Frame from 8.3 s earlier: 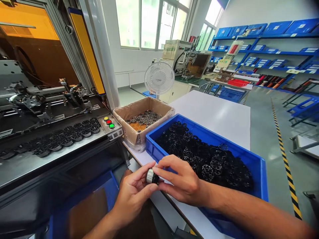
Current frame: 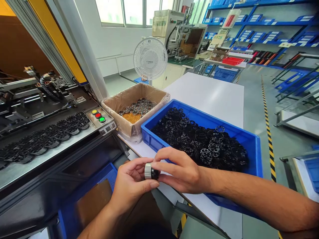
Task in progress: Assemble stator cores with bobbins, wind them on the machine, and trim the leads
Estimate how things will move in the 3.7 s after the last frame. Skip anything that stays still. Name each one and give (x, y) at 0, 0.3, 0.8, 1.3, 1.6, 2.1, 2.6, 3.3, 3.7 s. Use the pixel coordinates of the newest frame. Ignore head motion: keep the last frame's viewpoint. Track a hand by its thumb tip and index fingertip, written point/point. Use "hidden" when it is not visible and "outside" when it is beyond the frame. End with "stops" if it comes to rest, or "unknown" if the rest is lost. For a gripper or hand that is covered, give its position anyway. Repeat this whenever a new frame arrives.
silver stator core: (148, 171) (148, 172) (148, 172) (152, 169) (141, 161) (147, 167) (141, 174) (147, 173) (147, 173)
black plastic bobbin: (155, 173) (155, 174) (154, 174) (155, 173) (144, 165) (143, 168) (137, 175) (143, 174) (142, 173)
left hand: (160, 185)/(154, 161) (161, 188)/(154, 160) (160, 187)/(153, 161) (153, 176)/(157, 157) (143, 166)/(143, 153) (153, 176)/(150, 157) (154, 192)/(146, 160) (159, 188)/(152, 162) (157, 184)/(153, 159)
right hand: (158, 178)/(152, 168) (159, 181)/(154, 168) (158, 182)/(154, 167) (156, 184)/(152, 153) (173, 127)/(172, 124) (175, 132)/(176, 133) (161, 172)/(152, 170) (159, 177)/(152, 169) (159, 184)/(151, 166)

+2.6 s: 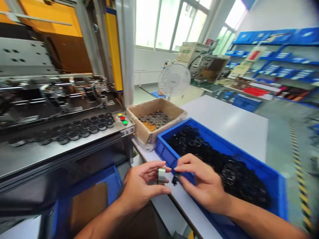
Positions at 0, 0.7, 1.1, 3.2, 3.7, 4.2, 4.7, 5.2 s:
silver stator core: (161, 176) (167, 176) (167, 176) (29, 143) hidden hidden hidden hidden
left hand: (172, 195)/(167, 165) (177, 193)/(173, 168) (175, 188)/(173, 165) (39, 146)/(37, 139) (148, 119)/(147, 115) (156, 117)/(154, 114) (150, 120)/(148, 117) (157, 108)/(155, 108)
right hand: (180, 178)/(174, 173) (177, 183)/(174, 173) (177, 189)/(174, 169) unknown

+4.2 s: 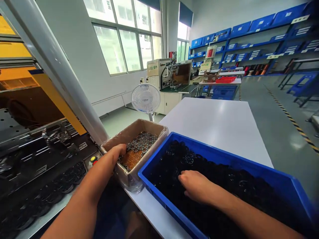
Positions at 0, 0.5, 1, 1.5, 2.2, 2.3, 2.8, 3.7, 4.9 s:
silver stator core: hidden hidden (123, 139) outside outside outside outside outside outside
left hand: (135, 145)/(134, 141) (132, 149)/(130, 146) (129, 140)/(128, 139) outside outside outside outside outside/(148, 230) outside
right hand: (190, 191)/(185, 189) (178, 192)/(178, 184) (176, 186)/(169, 178) outside outside outside outside (171, 178)/(170, 171) outside

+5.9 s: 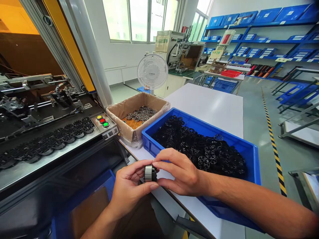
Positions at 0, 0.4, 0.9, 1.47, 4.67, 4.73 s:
left hand: (160, 185)/(154, 162) (159, 185)/(153, 163) (160, 186)/(154, 162) (162, 189)/(157, 163) (78, 158)/(77, 148) (80, 156)/(78, 147)

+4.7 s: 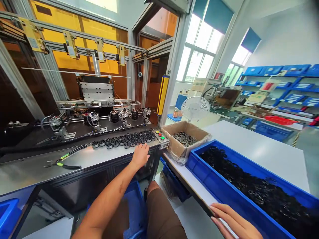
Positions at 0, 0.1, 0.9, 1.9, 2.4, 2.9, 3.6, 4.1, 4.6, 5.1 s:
green and black wire cutters: (62, 162) (62, 162) (62, 162) (62, 162) (66, 164) (63, 164) (9, 122) (40, 123) (43, 121) (56, 107)
left hand: (149, 154)/(148, 147) (150, 153)/(149, 147) (152, 155)/(154, 147) (85, 176)/(83, 168) (50, 186)/(48, 185) (39, 187)/(45, 178) (64, 162)/(64, 160) (67, 163)/(60, 158) (68, 162)/(60, 157) (69, 158)/(61, 155)

